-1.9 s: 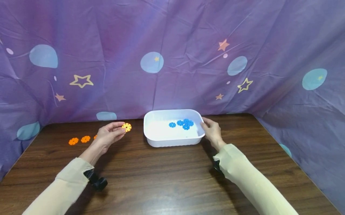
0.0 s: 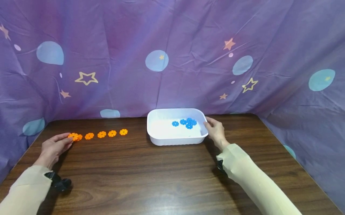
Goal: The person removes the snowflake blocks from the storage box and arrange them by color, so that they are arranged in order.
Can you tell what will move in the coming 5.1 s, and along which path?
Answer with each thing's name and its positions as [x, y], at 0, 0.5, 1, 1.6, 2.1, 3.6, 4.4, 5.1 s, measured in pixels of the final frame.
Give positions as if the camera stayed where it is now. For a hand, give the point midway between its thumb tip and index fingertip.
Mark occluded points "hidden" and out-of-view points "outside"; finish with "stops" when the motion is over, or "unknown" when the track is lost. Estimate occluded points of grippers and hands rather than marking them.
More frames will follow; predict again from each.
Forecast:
orange snowflake block: [73, 137] [68, 138] stops

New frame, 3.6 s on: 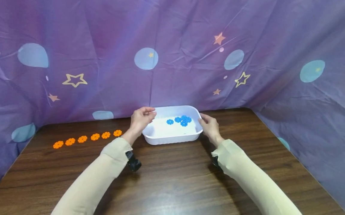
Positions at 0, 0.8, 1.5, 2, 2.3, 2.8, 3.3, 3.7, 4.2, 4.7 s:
blue snowflake block: [170, 122] [170, 122] [170, 122] [170, 121] [170, 121] [170, 122] [171, 121] [171, 121] [172, 117] [170, 115]
left hand: [161, 112] [174, 116] [174, 119] [175, 120] [175, 121] [175, 122] [175, 122] [176, 121] [177, 117] [174, 114]

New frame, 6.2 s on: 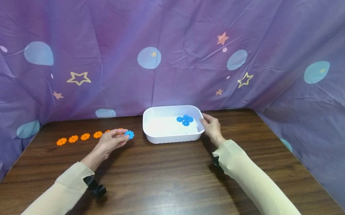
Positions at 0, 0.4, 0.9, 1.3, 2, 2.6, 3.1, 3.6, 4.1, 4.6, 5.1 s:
blue snowflake block: [129, 135] [121, 140] stops
left hand: [135, 133] [127, 138] [125, 140] [124, 141] [128, 134] [167, 117] [183, 116] [183, 117] [183, 118] stops

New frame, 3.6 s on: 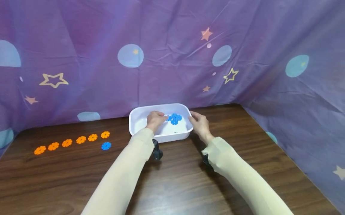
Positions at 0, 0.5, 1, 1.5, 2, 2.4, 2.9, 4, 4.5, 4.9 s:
blue snowflake block: [169, 118] [169, 118] [168, 118] [169, 118] [169, 118] [169, 118] [168, 118] [167, 114] [162, 115] [150, 118]
left hand: [171, 116] [172, 117] [172, 118] [172, 119] [171, 119] [171, 119] [170, 118] [171, 114] [165, 114] [153, 118]

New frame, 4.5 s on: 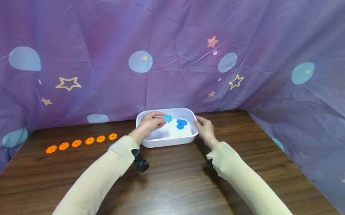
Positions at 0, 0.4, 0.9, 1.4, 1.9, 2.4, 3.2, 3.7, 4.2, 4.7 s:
blue snowflake block: [168, 118] [156, 122] [144, 128] [128, 136] [113, 143] [102, 147] [100, 149] stops
left hand: [171, 118] [159, 121] [147, 127] [133, 134] [119, 141] [107, 144] [105, 148] [104, 150] [104, 150] [108, 143]

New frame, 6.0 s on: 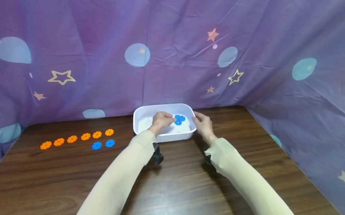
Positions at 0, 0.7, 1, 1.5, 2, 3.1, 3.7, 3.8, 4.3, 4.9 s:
blue snowflake block: [178, 122] [179, 122] [179, 122] [178, 122] [178, 123] [178, 125] [176, 119] [176, 119] [171, 117] [157, 121]
left hand: [179, 118] [182, 121] [182, 122] [182, 123] [182, 124] [182, 122] [180, 118] [180, 118] [175, 116] [161, 119]

